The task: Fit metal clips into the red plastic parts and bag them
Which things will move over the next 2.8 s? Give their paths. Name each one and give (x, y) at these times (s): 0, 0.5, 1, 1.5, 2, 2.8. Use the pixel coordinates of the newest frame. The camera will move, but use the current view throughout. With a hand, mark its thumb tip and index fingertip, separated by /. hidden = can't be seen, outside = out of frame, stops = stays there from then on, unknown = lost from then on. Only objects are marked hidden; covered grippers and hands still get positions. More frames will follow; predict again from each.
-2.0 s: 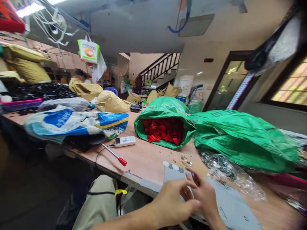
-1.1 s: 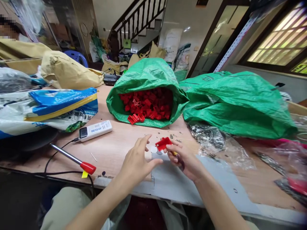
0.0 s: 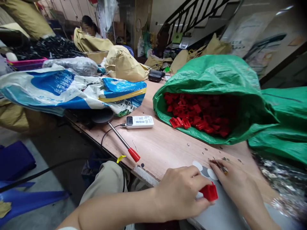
red plastic part: (209, 192) (190, 186) (185, 186) (190, 186) (184, 184) (188, 188)
small yellow-handled screwdriver: (221, 167) (235, 173) (239, 191) (229, 171) hidden hidden
left hand: (214, 202)/(211, 189) (211, 198)/(208, 188) (210, 198)/(203, 189) (210, 202)/(203, 192) (207, 196)/(202, 192) (207, 200)/(205, 196)
right hand: (212, 164)/(212, 163) (220, 167)/(224, 169) (224, 184)/(227, 187) (207, 165)/(230, 179) (139, 129)/(140, 121) (139, 129)/(141, 122)

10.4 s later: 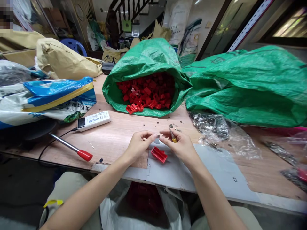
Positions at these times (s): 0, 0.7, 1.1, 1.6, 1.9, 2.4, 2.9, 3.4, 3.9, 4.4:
red plastic part: (159, 155) (159, 155) (159, 155) (159, 156) (159, 146) (162, 152) (160, 147) (161, 146) (163, 152) (159, 153)
small yellow-handled screwdriver: (173, 136) (173, 139) (175, 139) (181, 137) (188, 143) (180, 148) (178, 147) (178, 146) (177, 150) (202, 149)
small metal clip: (158, 136) (160, 138) (160, 137) (166, 136) (172, 143) (167, 149) (165, 146) hidden hidden hidden
left hand: (159, 135)/(158, 138) (162, 139)/(159, 142) (158, 134)/(155, 138) (164, 159)/(164, 141) (163, 153)/(160, 145) (163, 149)/(161, 150) (163, 148)/(163, 144) (164, 147)/(163, 143) (168, 155)/(170, 148) (162, 155)/(158, 151)
right hand: (160, 137)/(159, 133) (160, 139)/(162, 142) (163, 137)/(164, 141) (169, 135)/(171, 141) (173, 142)/(177, 149) (169, 148)/(172, 154) (166, 143)/(167, 151) (167, 142)/(167, 148) (170, 153)/(168, 153) (194, 152)/(193, 155)

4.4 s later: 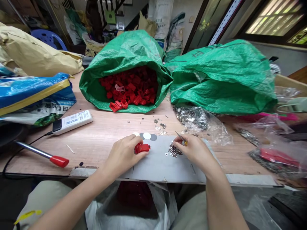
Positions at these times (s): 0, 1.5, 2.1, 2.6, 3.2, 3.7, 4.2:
small yellow-handled screwdriver: (183, 139) (172, 149) (161, 144) (159, 145) (161, 150) stops
left hand: (145, 150)/(141, 146) (145, 150)/(151, 144) (149, 153)/(148, 146) (148, 152)/(148, 150) stops
right hand: (176, 143)/(175, 146) (171, 153)/(169, 156) (153, 143)/(154, 147) (153, 145)/(154, 150) (156, 150)/(154, 152) (157, 152)/(151, 152) (158, 152)/(153, 158)

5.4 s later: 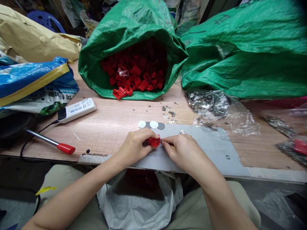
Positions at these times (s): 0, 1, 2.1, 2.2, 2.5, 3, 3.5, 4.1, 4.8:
red plastic part: (153, 142) (154, 140) (154, 138) (154, 137) (154, 139) (155, 140) (143, 129) (144, 129) (139, 126)
small yellow-handled screwdriver: (166, 142) (167, 142) (166, 141) (167, 140) (165, 141) (165, 141) (166, 133) (155, 131) (146, 135)
left hand: (154, 144)/(159, 140) (154, 143)/(159, 135) (158, 143)/(160, 134) (158, 143)/(160, 134) (157, 144)/(161, 138) (155, 143)/(161, 138) (148, 127)/(142, 125) (143, 119)/(145, 132) (137, 118)/(135, 126)
right hand: (166, 142)/(162, 151) (165, 140)/(161, 142) (163, 140)/(162, 144) (163, 140)/(162, 145) (165, 140)/(161, 145) (165, 141)/(161, 145) (164, 135)/(159, 128) (153, 134)/(148, 122) (144, 136)/(141, 122)

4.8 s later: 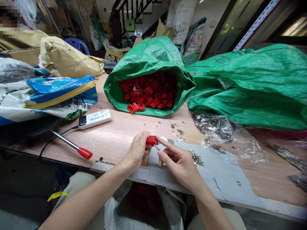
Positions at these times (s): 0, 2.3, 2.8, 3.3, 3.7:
red plastic part: hidden hidden hidden (147, 113) (145, 123)
small yellow-handled screwdriver: (159, 149) hidden hidden (149, 116) (153, 118)

